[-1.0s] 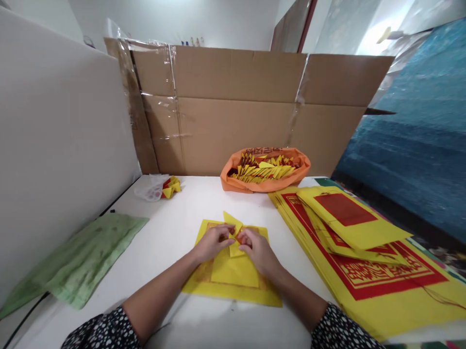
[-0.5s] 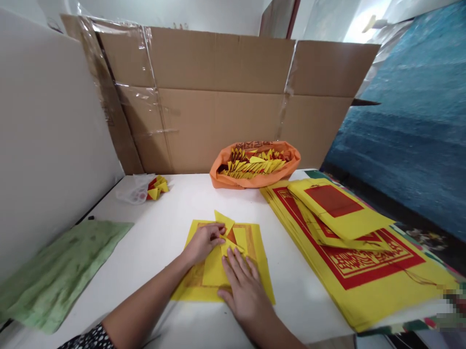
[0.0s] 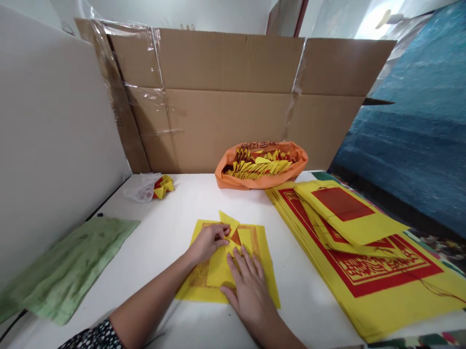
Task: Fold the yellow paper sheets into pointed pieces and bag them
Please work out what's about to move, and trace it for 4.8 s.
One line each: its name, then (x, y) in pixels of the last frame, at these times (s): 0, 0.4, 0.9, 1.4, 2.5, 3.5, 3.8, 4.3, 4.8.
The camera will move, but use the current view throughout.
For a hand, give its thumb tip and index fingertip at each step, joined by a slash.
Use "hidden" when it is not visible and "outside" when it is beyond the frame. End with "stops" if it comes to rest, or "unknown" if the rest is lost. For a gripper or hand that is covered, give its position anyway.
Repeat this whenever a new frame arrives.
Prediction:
pointed folded yellow and red paper piece: (234, 236) (233, 235) (231, 233) (223, 227) (217, 219) (221, 249) (222, 246) (223, 242) (225, 241)
left hand: (231, 242)/(223, 243) (229, 243)/(230, 237) (225, 241)/(230, 223) (224, 231)/(217, 213) (222, 230)/(226, 220) (220, 263)/(231, 228) (220, 231)/(222, 241) (223, 243)/(216, 244) (224, 242)/(217, 244)
right hand: (225, 284)/(226, 256) (224, 286)/(225, 259) (236, 241)/(237, 219) (225, 232)/(230, 210) (220, 230)/(225, 228) (229, 249)/(229, 254) (225, 246)/(225, 246) (226, 265)/(219, 257) (224, 280)/(218, 258)

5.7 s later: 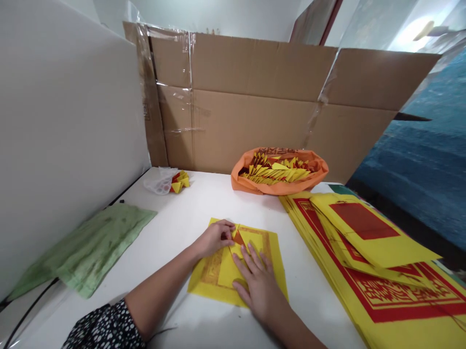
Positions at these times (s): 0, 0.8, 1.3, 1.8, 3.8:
pointed folded yellow and red paper piece: (237, 241) (237, 243) (235, 233) (239, 230) hidden
left hand: (237, 243)/(230, 244) (235, 245)/(238, 222) (234, 229)/(233, 228) (229, 217)/(236, 227) (227, 210)/(230, 211)
right hand: (236, 282)/(232, 256) (248, 265)/(246, 257) (238, 247)/(240, 237) (246, 231)/(254, 241) unknown

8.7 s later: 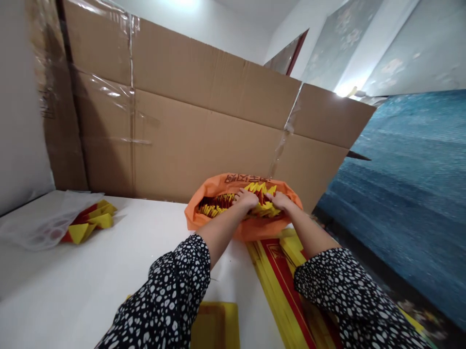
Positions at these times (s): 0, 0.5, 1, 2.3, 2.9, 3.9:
left hand: (257, 193)/(245, 188) (250, 188)/(244, 186) (248, 190)/(245, 185) (261, 217)/(254, 187) (246, 207)/(235, 179) (273, 229)/(275, 210)
right hand: (266, 194)/(272, 194) (256, 190)/(257, 192) (251, 186)/(249, 181) (270, 221)/(261, 193) (299, 229)/(292, 201) (336, 312)/(331, 279)

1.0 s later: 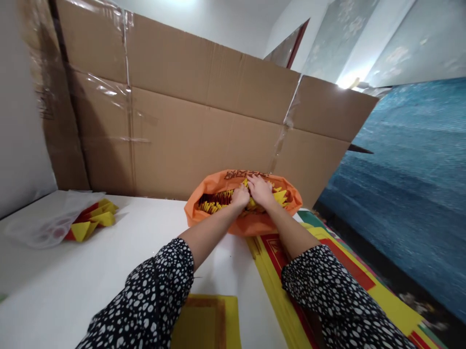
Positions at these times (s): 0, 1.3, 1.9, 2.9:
left hand: (248, 186)/(245, 181) (261, 212)/(254, 183) (246, 203)/(234, 175) (272, 224)/(275, 205)
right hand: (251, 182)/(248, 177) (270, 217)/(261, 189) (298, 224)/(291, 196) (335, 303)/(331, 272)

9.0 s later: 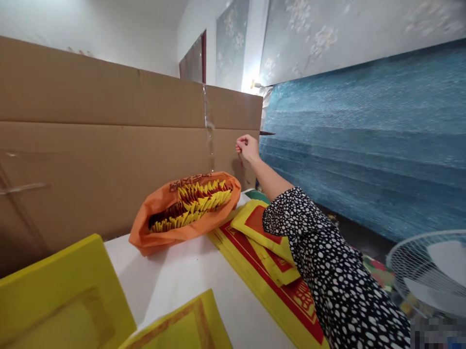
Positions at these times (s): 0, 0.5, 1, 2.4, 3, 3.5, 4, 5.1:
right hand: (237, 143)/(236, 142) (210, 160)/(212, 162) (213, 233)/(210, 232) (223, 336)/(220, 316) outside outside outside (209, 311)/(217, 317)

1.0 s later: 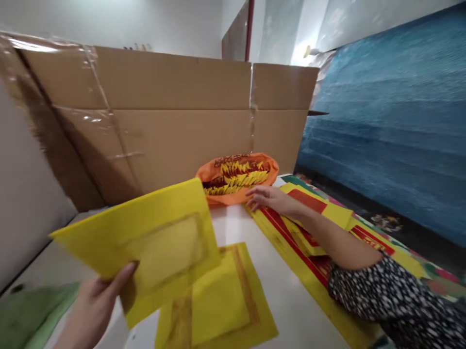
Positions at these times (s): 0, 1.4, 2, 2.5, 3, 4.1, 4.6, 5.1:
yellow paper sheet with red rectangle: hidden (213, 302) (213, 302) (213, 300) (215, 306) (216, 280) (215, 283) (217, 289)
right hand: (250, 194)/(246, 195) (250, 265)/(248, 255) (265, 343)/(249, 309) outside/(255, 328) (266, 331)/(265, 336) (240, 251)/(246, 255) (242, 258)/(249, 261) (245, 260)/(251, 264)

